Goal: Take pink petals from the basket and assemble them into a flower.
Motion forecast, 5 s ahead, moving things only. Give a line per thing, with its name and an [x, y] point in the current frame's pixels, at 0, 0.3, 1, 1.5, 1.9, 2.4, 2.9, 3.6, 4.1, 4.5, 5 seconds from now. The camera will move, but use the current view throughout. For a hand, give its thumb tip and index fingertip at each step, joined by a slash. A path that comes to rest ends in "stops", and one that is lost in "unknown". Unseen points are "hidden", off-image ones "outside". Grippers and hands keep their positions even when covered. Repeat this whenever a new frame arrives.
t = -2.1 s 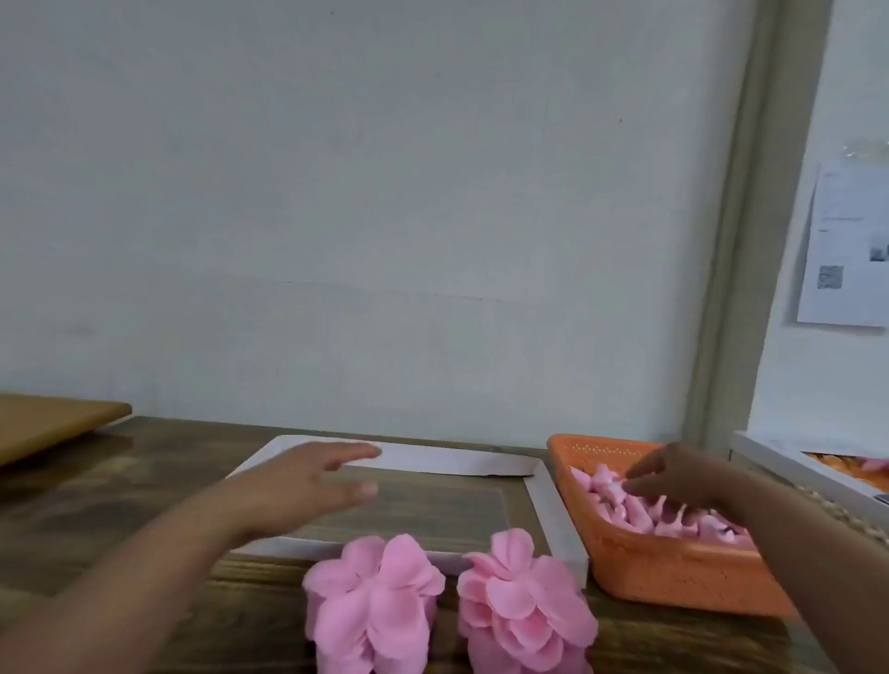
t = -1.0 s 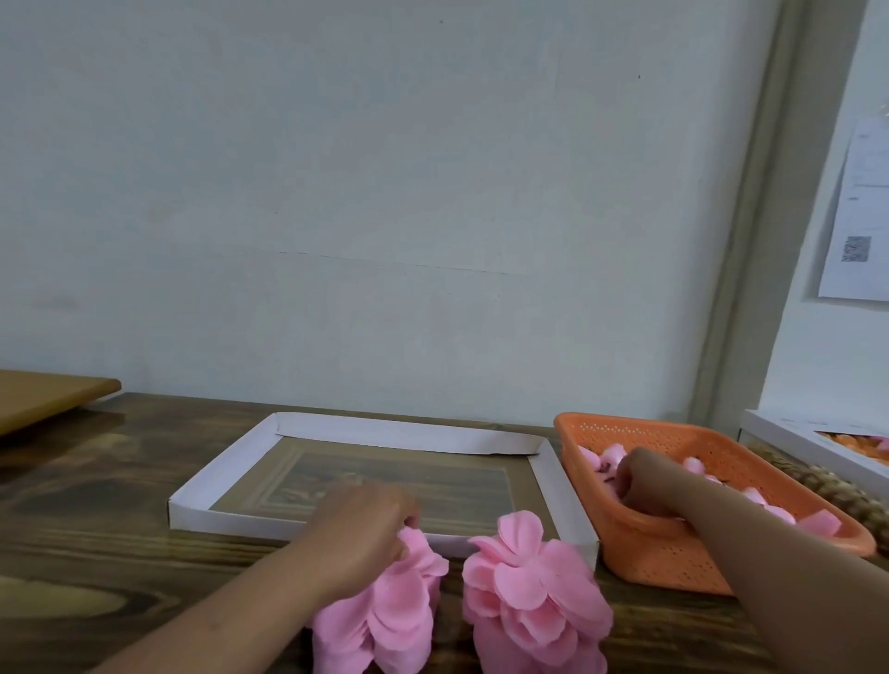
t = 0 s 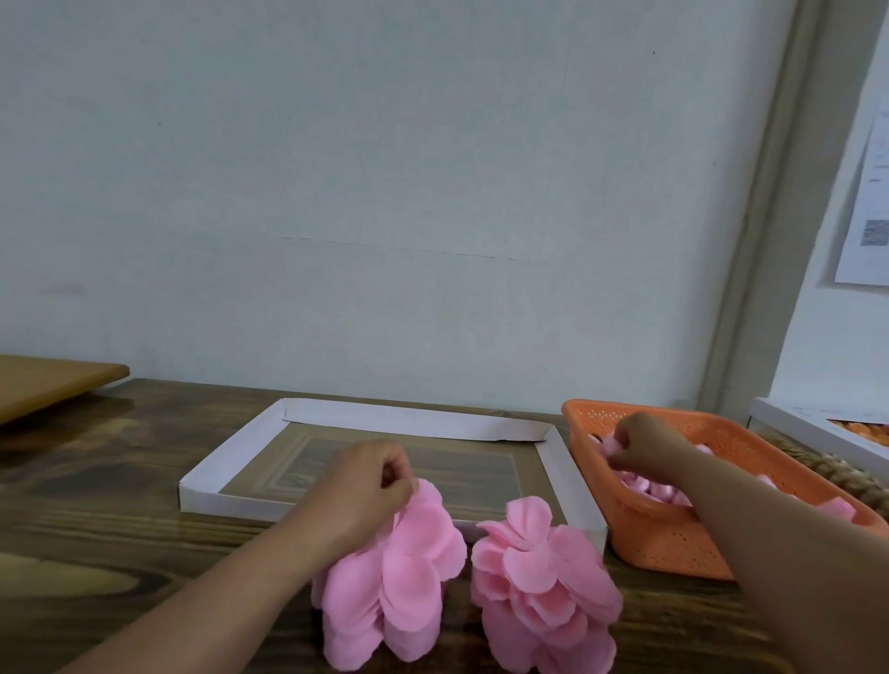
pink flower bud with dark stem: hidden hidden [629, 405] [575, 373] [480, 438] [491, 438] [476, 454] [468, 443] [466, 452] [481, 440] [494, 463]
pink fabric petal layer: [396, 549] [402, 539] [427, 508] [410, 441] [424, 442] [444, 451] [466, 458] [459, 464] [456, 461] [473, 449] [491, 506]
left hand: [408, 478]/[409, 491] [390, 469]/[411, 459] [419, 444]/[413, 459] [387, 394]/[390, 406] [399, 368]/[404, 376] [425, 385]/[427, 395] [441, 392]/[449, 404] [458, 434]/[467, 448] [461, 426]/[471, 436] [459, 399]/[469, 435] [496, 420]/[511, 478]
right hand: [612, 451]/[621, 462] [637, 454]/[643, 469] [641, 403]/[622, 408] [572, 369]/[569, 384] [497, 450]/[485, 443] [511, 447]/[498, 448] [509, 491]/[495, 491] [494, 442]/[472, 432] [501, 462]/[480, 451] [505, 448]/[491, 454] [489, 476]/[488, 471]

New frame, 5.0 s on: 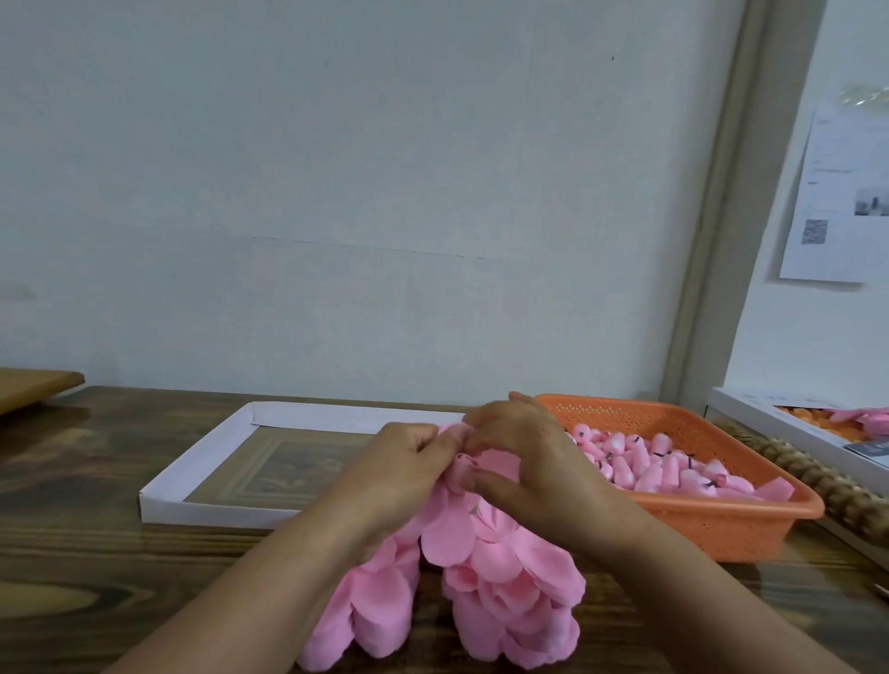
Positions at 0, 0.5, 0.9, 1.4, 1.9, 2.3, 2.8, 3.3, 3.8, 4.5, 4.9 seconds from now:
pink flower bud with dark stem: [460, 459] [477, 445] [477, 450] [482, 442] [465, 461] [468, 447] [476, 458] stops
pink fabric petal layer: [453, 500] [472, 495] [477, 495] [478, 480] [459, 491] [473, 484] [470, 495] [466, 500] [476, 493] stops
left hand: [461, 416]/[475, 472] [477, 462]/[486, 456] [473, 465]/[492, 458] [456, 457]/[459, 452] [446, 430]/[462, 456] [445, 405]/[480, 448] [467, 451]/[485, 449] [465, 462]/[480, 457] [462, 476]/[459, 473] [430, 428]/[456, 447] [455, 457]/[485, 449]
right hand: [455, 472]/[454, 466] [471, 454]/[476, 435] [470, 460]/[463, 447] [489, 441]/[471, 437] [467, 459]/[457, 461] [471, 450]/[462, 452] [472, 436]/[475, 436] [474, 442]/[471, 442] [485, 429]/[479, 438] [476, 428]/[472, 440] [470, 429]/[469, 438]

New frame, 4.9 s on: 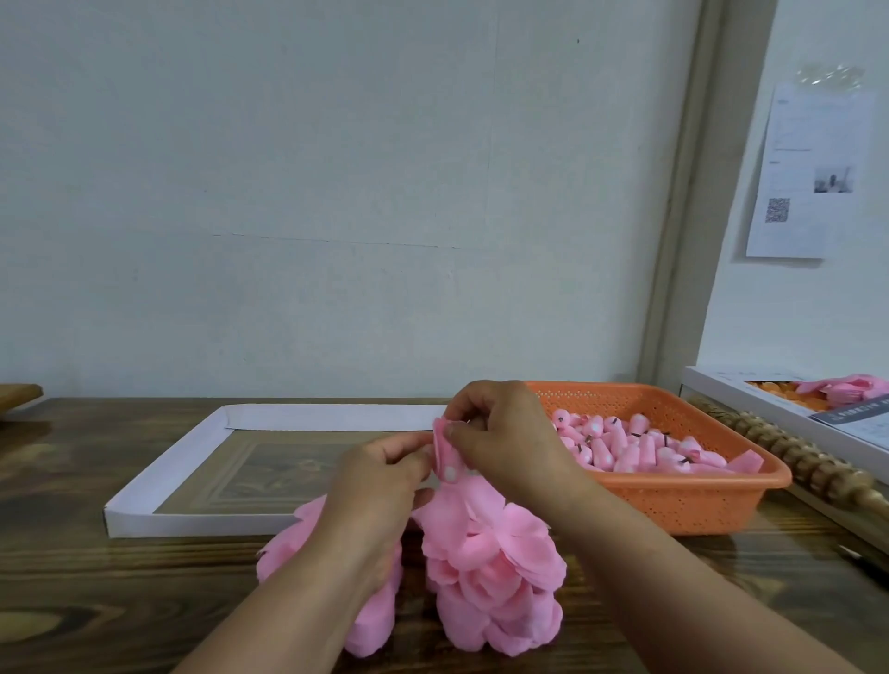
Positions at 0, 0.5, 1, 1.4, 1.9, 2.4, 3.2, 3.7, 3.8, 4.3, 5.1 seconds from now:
pink flower bud with dark stem: [449, 450] [446, 462] [449, 448] [448, 453] [454, 457] [447, 469] [442, 456] [443, 443] [447, 441] [446, 439] [460, 449]
pink fabric petal layer: [451, 488] [452, 502] [453, 494] [449, 476] [455, 470] [455, 484] [450, 476] [451, 462] [455, 462] [455, 460] [464, 460]
left hand: [432, 450]/[461, 440] [446, 441]/[472, 456] [425, 461]/[453, 475] [423, 489]/[461, 488] [457, 484]/[463, 488] [431, 451]/[448, 491] [443, 470]/[453, 447] [451, 471]/[465, 453] [459, 473]/[474, 456] [454, 470]/[469, 452] [461, 465]/[473, 462]
right hand: [446, 421]/[444, 430] [435, 433]/[442, 431] [458, 423]/[451, 426] [449, 434]/[448, 437] [455, 433]/[454, 439] [456, 450]/[446, 451] [455, 441]/[439, 442] [460, 502]/[450, 453] [462, 489]/[448, 463] [464, 470]/[459, 466] [474, 452]/[475, 451]

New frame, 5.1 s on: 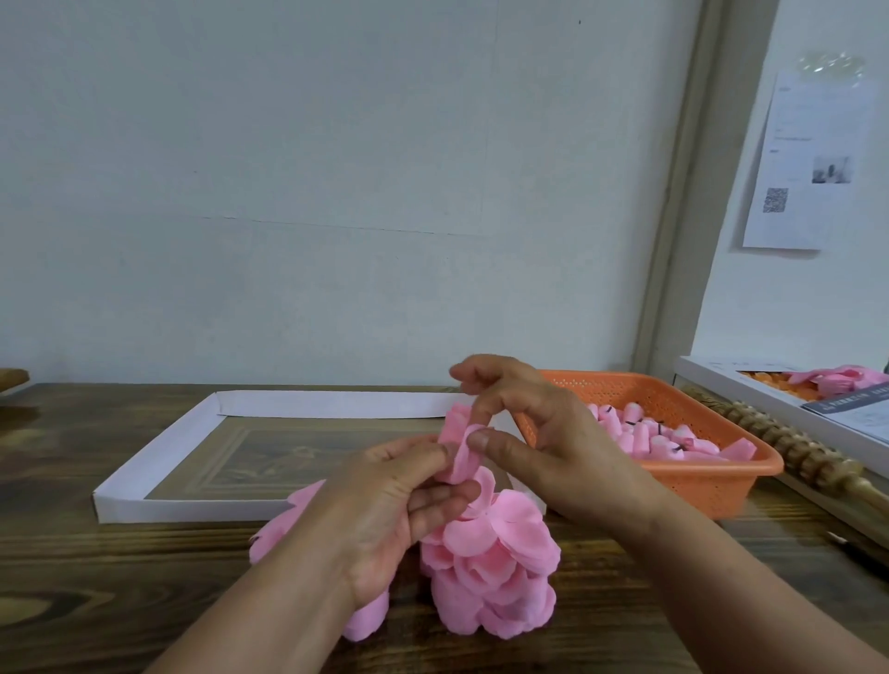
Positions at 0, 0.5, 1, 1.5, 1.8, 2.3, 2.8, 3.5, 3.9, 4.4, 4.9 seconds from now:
pink flower bud with dark stem: [456, 435] [459, 441] [464, 457] [496, 426] [516, 427] [523, 431] [530, 433] [527, 437] [502, 481] [512, 489] [533, 444]
pink fabric petal layer: [460, 446] [459, 446] [464, 461] [496, 427] [516, 429] [523, 432] [530, 434] [527, 438] [501, 482] [512, 491] [533, 445]
pink fabric petal layer: [483, 517] [483, 517] [483, 517] [483, 517] [483, 517] [486, 525] [496, 517] [505, 506] [477, 502] [479, 502] [492, 486]
left hand: [457, 451]/[469, 448] [464, 460]/[483, 450] [449, 449]/[471, 461] [425, 440]/[432, 443] [454, 458]/[445, 439] [487, 468]/[477, 463] [483, 461]/[471, 470] [487, 466]/[451, 471] [454, 431]/[423, 465] [461, 448]/[416, 488] [461, 464]/[465, 467]
right hand: [470, 437]/[471, 436] [468, 427]/[468, 430] [464, 448]/[436, 427] [495, 407]/[493, 411] [515, 408]/[513, 414] [523, 411]/[521, 415] [530, 411]/[527, 413] [525, 416]/[525, 421] [501, 462]/[502, 467] [509, 469]/[508, 472] [533, 423]/[533, 428]

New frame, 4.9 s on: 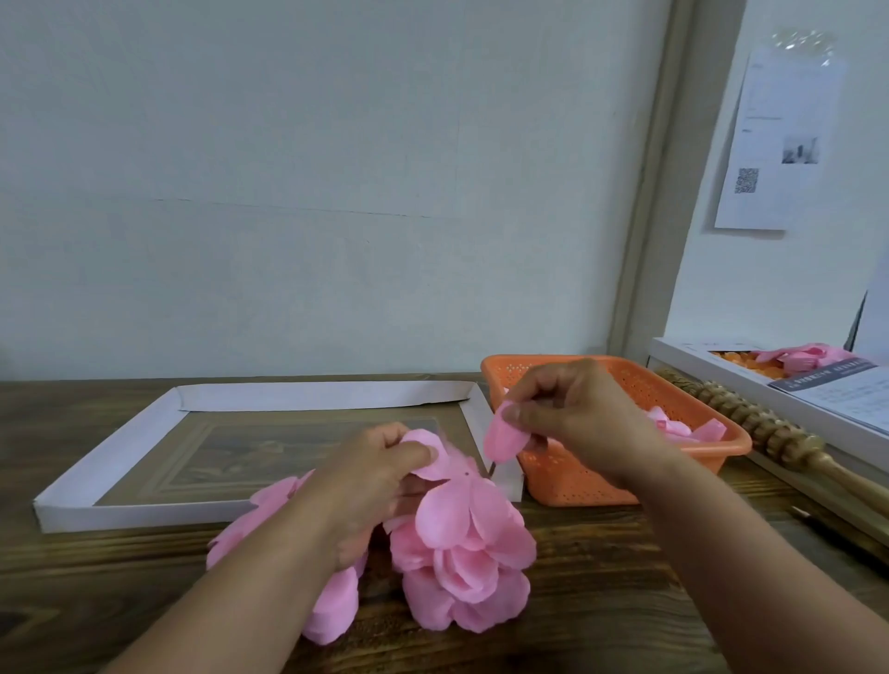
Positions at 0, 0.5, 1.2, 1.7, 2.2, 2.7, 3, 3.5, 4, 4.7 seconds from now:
pink flower bud with dark stem: [506, 434] [474, 417] [469, 436] [458, 483] [456, 480] [455, 482] [457, 483] [447, 479] [435, 481] [446, 492]
pink fabric petal layer: [506, 435] [474, 418] [469, 437] [458, 484] [456, 482] [455, 483] [457, 485] [447, 481] [435, 483] hidden
pink fabric petal layer: [458, 484] [450, 463] [450, 485] [453, 509] [454, 511] [452, 519] [457, 519] [439, 507] [428, 509] [451, 528]
left hand: [432, 456]/[436, 459] [437, 446]/[452, 438] [426, 459]/[437, 463] [427, 467]/[448, 479] [444, 450]/[471, 487] [452, 481]/[456, 484] [457, 485]/[464, 495] [424, 483]/[439, 500] [406, 481]/[418, 486] [415, 449]/[453, 485]
right hand: [506, 413]/[505, 417] [475, 391]/[473, 394] [468, 410]/[463, 412] [452, 464]/[450, 466] [452, 464]/[447, 463] [464, 485]/[439, 465] [455, 464]/[450, 457] [455, 455]/[454, 459] [443, 455]/[439, 461] [451, 474]/[454, 475]

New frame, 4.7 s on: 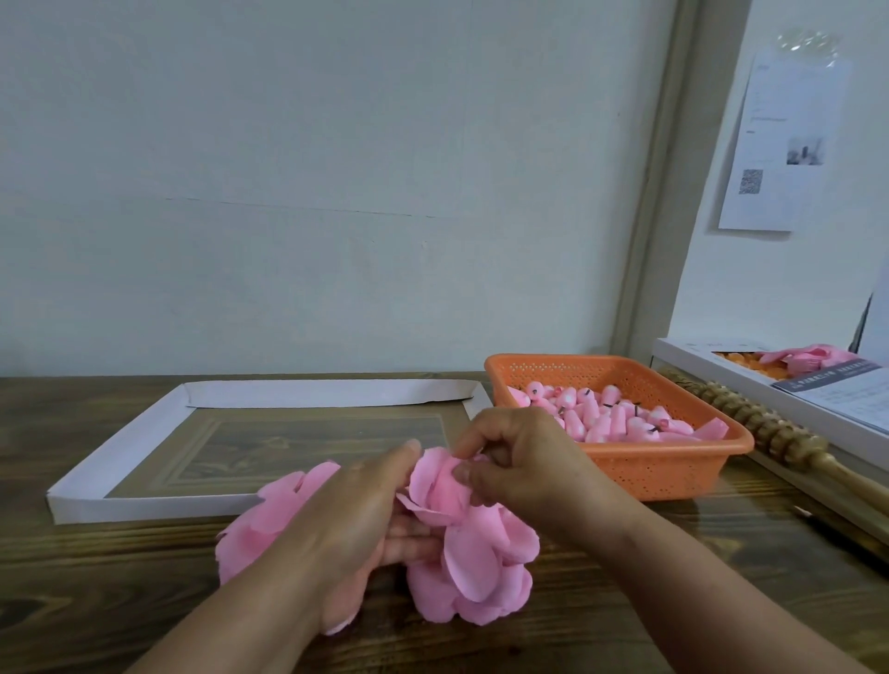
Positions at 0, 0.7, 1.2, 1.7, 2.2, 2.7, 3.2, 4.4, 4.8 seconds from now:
pink flower bud with dark stem: [450, 486] [443, 497] [447, 509] [453, 483] [441, 486] [451, 408] [444, 439] [432, 458] [430, 463]
pink fabric petal layer: [456, 520] [454, 537] [454, 548] [446, 518] [450, 521] [443, 426] [441, 466] [438, 492] [437, 496]
left hand: [420, 444]/[457, 480] [433, 467]/[458, 502] [444, 490]/[472, 524] [413, 448]/[453, 486] [406, 459]/[436, 481] [426, 442]/[443, 429] [413, 421]/[442, 437] [418, 447]/[451, 459] [421, 437]/[457, 470]
right hand: [455, 468]/[458, 469] [443, 473]/[449, 469] [443, 478]/[432, 459] [468, 462]/[459, 464] [439, 458]/[429, 465] [467, 382]/[444, 384] [452, 411]/[439, 420] [430, 430]/[428, 436] [423, 439]/[412, 440]

